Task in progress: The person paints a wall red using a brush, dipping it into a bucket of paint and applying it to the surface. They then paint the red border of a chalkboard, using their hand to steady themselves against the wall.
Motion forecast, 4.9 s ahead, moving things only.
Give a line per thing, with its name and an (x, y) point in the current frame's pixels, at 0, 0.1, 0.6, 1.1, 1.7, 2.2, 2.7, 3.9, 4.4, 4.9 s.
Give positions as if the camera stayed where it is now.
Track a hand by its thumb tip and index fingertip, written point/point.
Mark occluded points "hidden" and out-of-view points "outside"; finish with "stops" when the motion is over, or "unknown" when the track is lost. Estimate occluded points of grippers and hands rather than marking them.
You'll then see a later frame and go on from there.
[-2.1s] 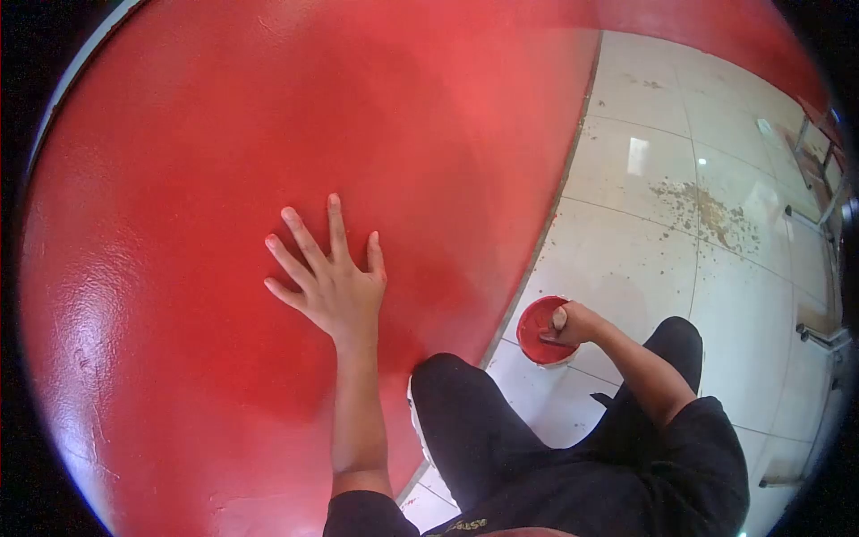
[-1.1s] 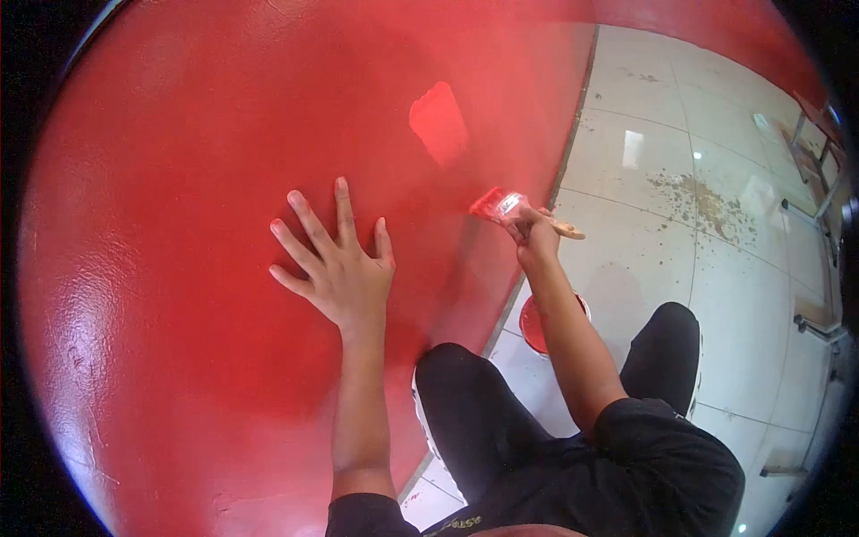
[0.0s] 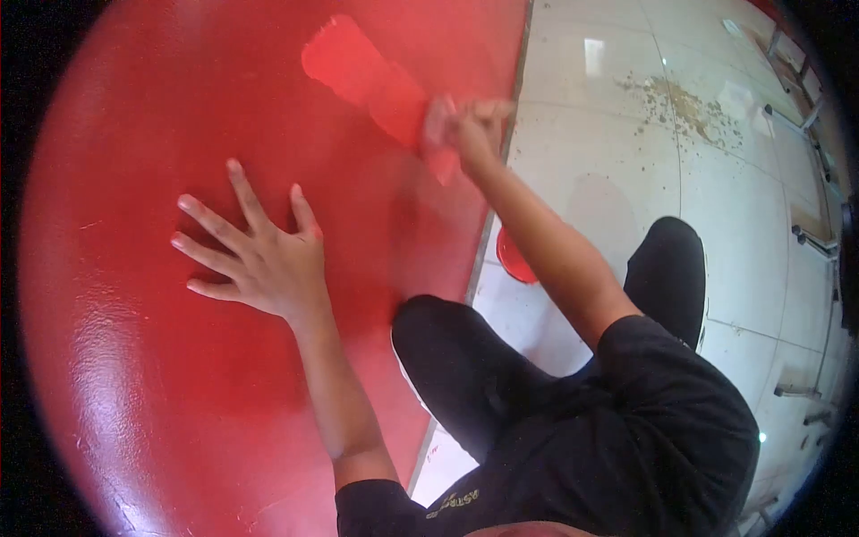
wide paintbrush with wooden handle: (443, 125) (437, 74) (489, 174) (477, 156) (473, 143) (469, 130) outside (459, 94) (455, 106) (413, 90)
right hand: (463, 112)/(477, 111) (457, 77)/(476, 79) (491, 166)/(500, 160) (495, 149)/(494, 151) outside (478, 101)/(482, 106) outside (458, 75)/(447, 84) (467, 83)/(464, 96) unknown

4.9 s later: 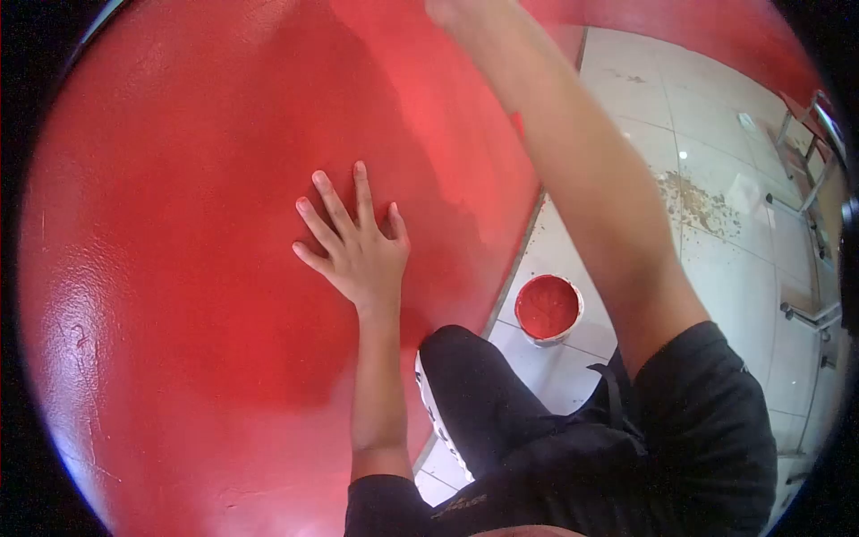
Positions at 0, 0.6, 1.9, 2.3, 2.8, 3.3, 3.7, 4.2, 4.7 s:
wide paintbrush with wooden handle: (500, 162) (467, 131) (510, 281) (509, 191) (508, 260) (519, 261) (470, 162) (436, 58) (451, 109)
right hand: outside (475, 124)/(496, 124) (511, 277)/(514, 274) (521, 208)/(526, 205) (508, 255)/(514, 251) (529, 257)/(523, 257) (481, 155)/(484, 164) (449, 56)/(454, 49) (463, 111)/(466, 105)

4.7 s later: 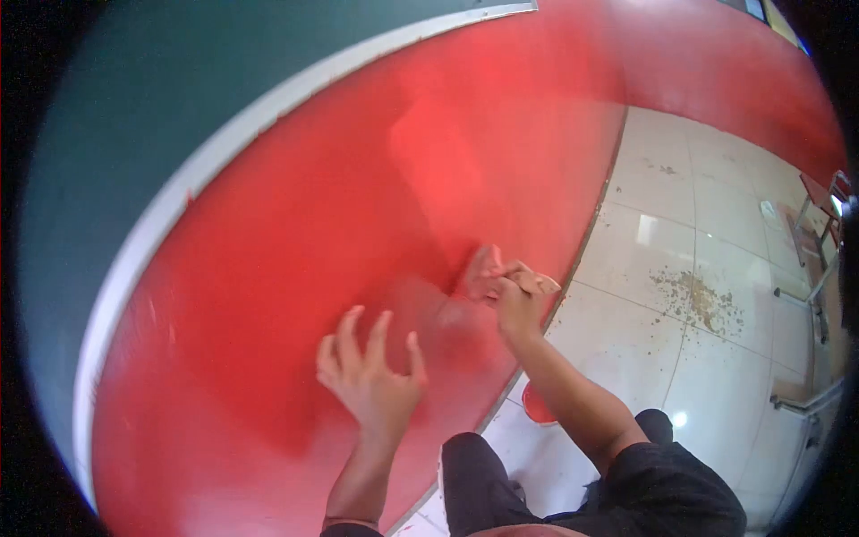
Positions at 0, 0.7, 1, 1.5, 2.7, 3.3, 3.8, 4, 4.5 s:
wide paintbrush with wooden handle: (491, 274) (452, 173) (436, 117) (424, 128) (418, 104) (497, 235) (473, 64) (442, 122) (451, 91)
left hand: (408, 346)/(385, 314) (343, 345)/(295, 260) (343, 347)/(305, 261) stops
right hand: (500, 277)/(503, 273) (462, 184)/(471, 183) (462, 130)/(481, 140) (448, 139)/(467, 153) (442, 111)/(462, 125) (500, 242)/(511, 239) (488, 70)/(507, 74) (465, 132)/(485, 139) (478, 102)/(498, 102)

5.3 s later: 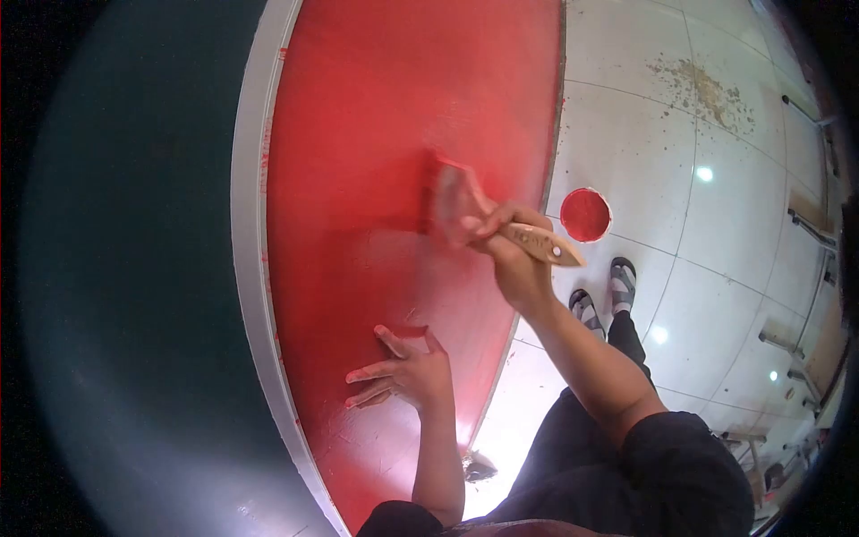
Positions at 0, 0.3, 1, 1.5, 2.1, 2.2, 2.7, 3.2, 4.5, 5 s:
wide paintbrush with wooden handle: (470, 211) (442, 227) (419, 211) (532, 232) (513, 176) (539, 211) (455, 241) (491, 241) (357, 267) (521, 272)
left hand: (425, 330)/(374, 327) (426, 331)/(375, 323) (421, 374)/(388, 362) (420, 369)/(391, 354) stops
right hand: (480, 228)/(492, 234) (474, 239)/(495, 241) (459, 230)/(494, 235) (534, 234)/(542, 233) (528, 180)/(532, 183) (544, 203)/(546, 203) (482, 260)/(510, 268) (503, 250)/(505, 249) (421, 295)/(440, 281) (542, 303)/(547, 298)

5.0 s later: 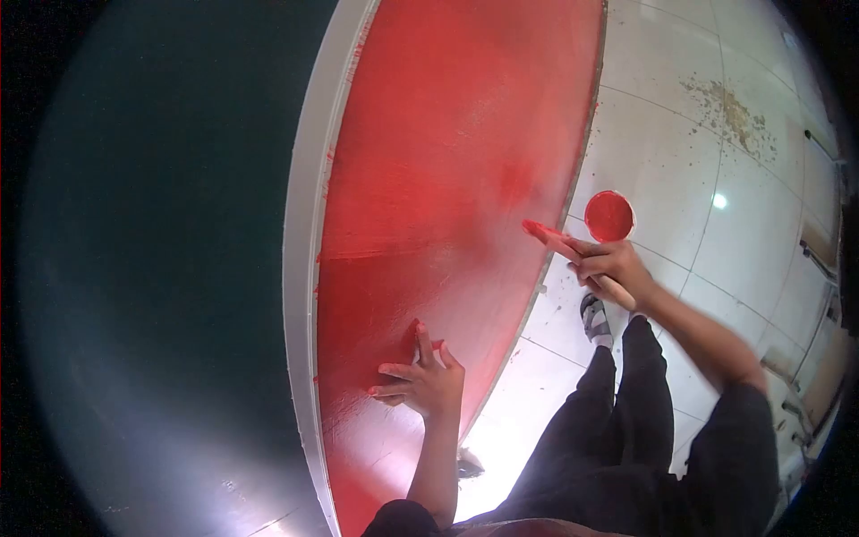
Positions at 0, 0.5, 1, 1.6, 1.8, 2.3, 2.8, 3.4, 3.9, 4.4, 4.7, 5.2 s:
wide paintbrush with wooden handle: (566, 250) (503, 218) (572, 289) (606, 343) (615, 331) (655, 322) (670, 317) (710, 282) (678, 209) (664, 187) (695, 191) (658, 222)
bucket of red paint: (609, 216) (609, 216) (609, 216) (609, 216) (609, 216) (609, 216) (609, 216) (609, 216) (609, 216) (609, 216) (614, 222) (607, 243)
left hand: (441, 342)/(419, 323) (441, 345)/(418, 322) (440, 345)/(417, 322) (442, 342)/(418, 320) (443, 341)/(416, 320) (453, 335)/(417, 319) (459, 328)/(418, 319) (552, 318)/(530, 294) (620, 292)/(608, 271) (634, 299)/(631, 269) (634, 257)/(629, 239) (604, 267)/(599, 264)
right hand: (585, 284)/(591, 279) (521, 234)/(542, 241) (579, 296)/(588, 297) (612, 347)/(615, 345) (625, 338)/(629, 334) (662, 329)/(668, 325) (677, 324)/(683, 319) (725, 280)/(721, 275) (685, 212)/(688, 209) (676, 193)/(679, 184) (703, 200)/(706, 193) (666, 220)/(667, 215)

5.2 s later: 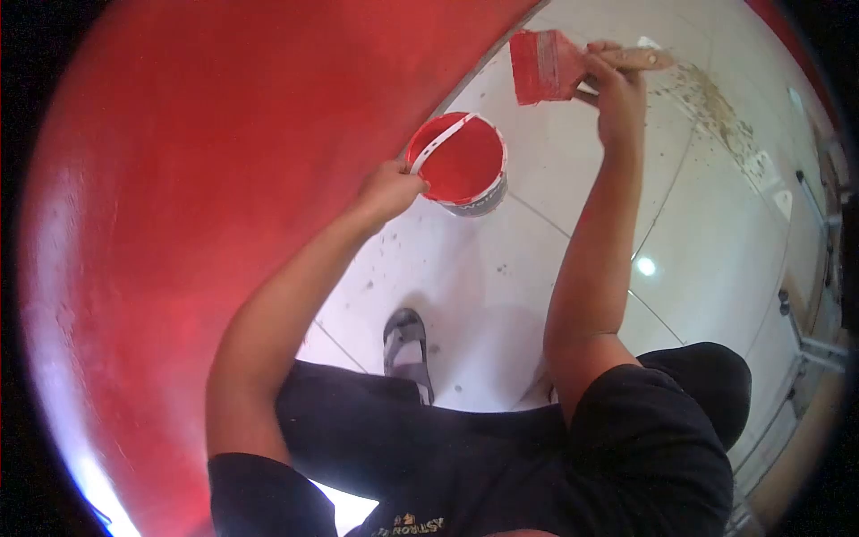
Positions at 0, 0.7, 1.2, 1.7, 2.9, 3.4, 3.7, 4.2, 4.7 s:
wide paintbrush with wooden handle: (566, 66) (363, 256) (374, 240) (405, 215) (422, 125) outside (402, 116) (368, 36) (459, 116)
bucket of red paint: (459, 164) (397, 249) (405, 248) (401, 244) (389, 280) stops
left hand: (427, 183)/(421, 182) (353, 189)/(349, 189) (364, 203)/(373, 194) (348, 221)/(355, 218) (357, 274)/(340, 244) (328, 329)/(318, 269) (292, 290)/(273, 243) (265, 215)/(196, 187) (279, 199)/(199, 177)
right hand: (588, 60)/(590, 55) (373, 260)/(370, 264) (387, 249)/(378, 248) (419, 200)/(431, 190) (424, 124)/(440, 126) outside (401, 95)/(413, 99) (379, 42)/(402, 42) (459, 117)/(469, 121)

